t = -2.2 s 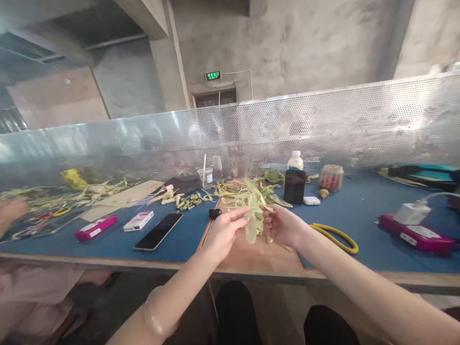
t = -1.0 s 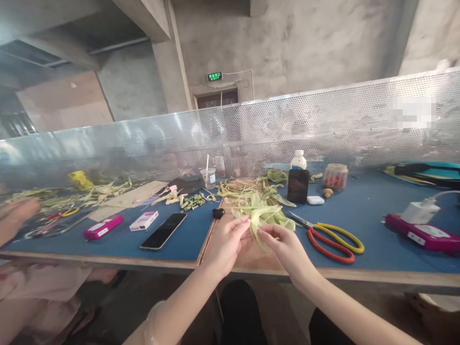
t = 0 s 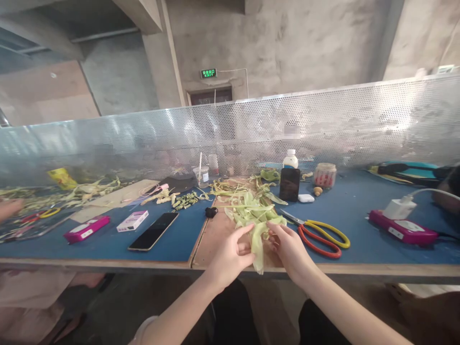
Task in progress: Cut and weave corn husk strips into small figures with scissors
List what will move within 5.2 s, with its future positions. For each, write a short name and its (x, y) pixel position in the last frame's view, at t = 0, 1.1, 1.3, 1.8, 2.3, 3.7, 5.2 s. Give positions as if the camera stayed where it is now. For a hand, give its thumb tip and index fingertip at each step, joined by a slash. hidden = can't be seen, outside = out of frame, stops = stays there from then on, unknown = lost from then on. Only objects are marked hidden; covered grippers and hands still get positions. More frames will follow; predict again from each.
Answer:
pale green corn husk: (258, 241) (273, 264) (272, 265) (275, 270) (279, 275) (277, 273) (271, 266)
left hand: (260, 256)/(254, 224) (277, 286)/(269, 256) (276, 285)/(267, 247) (272, 280)/(269, 255) (276, 271)/(270, 255) (289, 290)/(280, 262) (290, 292)/(258, 237)
right hand: (270, 223)/(271, 232) (268, 218)/(272, 231) (269, 226)/(272, 233) (270, 237)/(271, 235) (271, 237)/(270, 235) (274, 233)/(267, 230) (266, 239)/(263, 230)

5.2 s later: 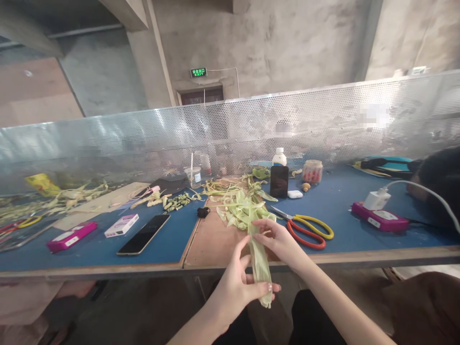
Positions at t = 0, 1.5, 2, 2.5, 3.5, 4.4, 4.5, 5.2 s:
pale green corn husk: (259, 261) (222, 192) (218, 189) (221, 192) (226, 205) (230, 214) (228, 212) (235, 215)
scissors with red and yellow handles: (302, 226) (290, 261) (277, 269) (261, 277) (261, 281) (261, 284) (260, 285) (302, 228)
left hand: (275, 283)/(248, 234) (232, 210)/(227, 187) (230, 214)/(224, 187) (234, 219)/(227, 192) (231, 225)/(228, 198) (228, 222)/(230, 200) (224, 217)/(224, 196) (232, 227)/(233, 202)
right hand: (255, 235)/(252, 227) (279, 265)/(277, 264) unknown

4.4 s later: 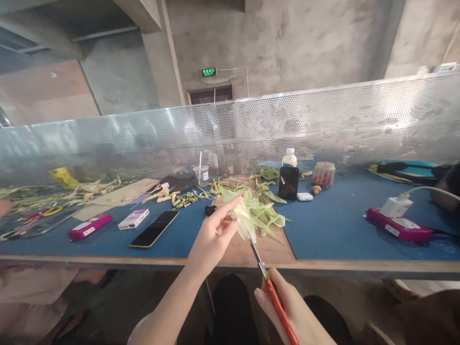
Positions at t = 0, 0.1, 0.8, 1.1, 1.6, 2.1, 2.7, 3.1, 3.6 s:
pale green corn husk: (240, 213) (238, 211) (245, 214) (252, 219) (259, 223) (256, 225) (253, 225) (251, 221) (249, 223)
scissors with red and yellow handles: (270, 285) (269, 286) (315, 231) (320, 237) stops
left hand: (238, 220)/(240, 199) (234, 215)/(235, 195) (242, 225)/(243, 201) (247, 230)/(249, 204) (251, 234)/(251, 225) (253, 231)/(255, 216) (250, 229)/(251, 219) (249, 229)/(251, 216) (250, 233)/(252, 249)
right hand: (256, 291)/(265, 299) (257, 296)/(267, 302) (291, 225)/(290, 224) (259, 227)/(264, 231) (272, 217)/(273, 222) (262, 233)/(266, 238) (259, 236)/(263, 241) (256, 238)/(263, 238) (254, 234)/(262, 249)

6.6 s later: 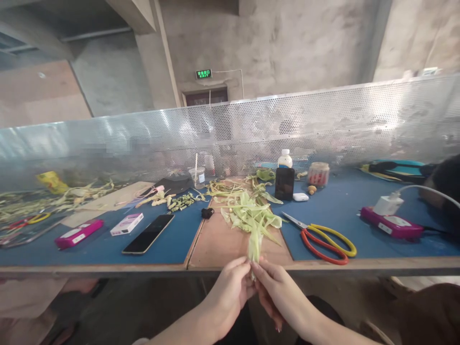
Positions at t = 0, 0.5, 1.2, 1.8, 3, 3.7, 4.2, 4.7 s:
pale green corn husk: (254, 248) (253, 252) (247, 284) (239, 282) (262, 225) (257, 207) (248, 193) (227, 198)
left hand: (257, 260)/(262, 264) (258, 264)/(264, 266) (242, 313)/(243, 328) (220, 319)/(233, 320) (245, 236)/(248, 232) (267, 228)/(268, 240) (262, 212)/(257, 215) (243, 187)/(245, 194)
right hand: (251, 262)/(255, 286) (251, 279)/(263, 299) (233, 302)/(233, 298) (263, 253)/(251, 239) (266, 192)/(273, 207) (248, 177)/(256, 192) (230, 166)/(246, 181) (244, 183)/(241, 184)

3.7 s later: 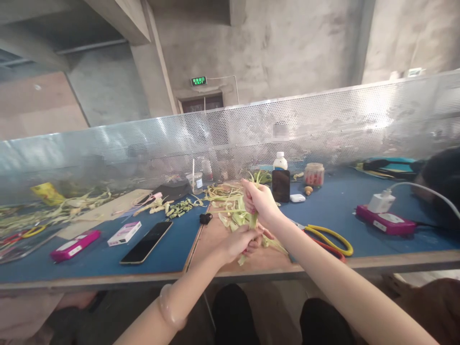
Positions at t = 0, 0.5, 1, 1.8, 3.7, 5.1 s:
pale green corn husk: (253, 211) (244, 198) (224, 203) (226, 200) (221, 212) (219, 215)
left hand: (264, 231)/(266, 243) (259, 215)/(254, 218) (239, 191)/(241, 199) (242, 198)/(246, 207) (230, 199)/(237, 208) (225, 202)/(227, 209)
right hand: (243, 181)/(252, 196) (225, 172)/(241, 186) (240, 188)/(237, 189) (218, 233)/(219, 231) (220, 244)/(224, 241) (223, 252)/(220, 245)

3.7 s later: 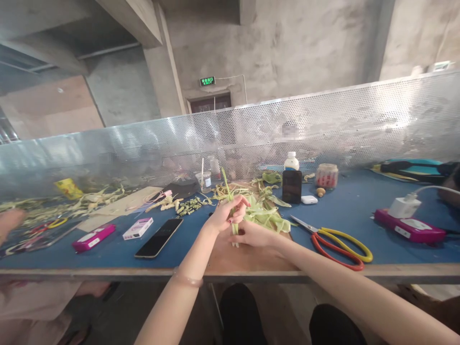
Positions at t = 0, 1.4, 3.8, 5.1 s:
pale green corn husk: (232, 211) (231, 213) (200, 195) (205, 207)
left hand: (242, 198)/(249, 207) (237, 201)/(239, 208) (205, 195)/(205, 198) (220, 208)/(218, 211)
right hand: (231, 242)/(234, 239) (233, 250)/(230, 244) (212, 213)/(215, 216) (217, 200)/(222, 204)

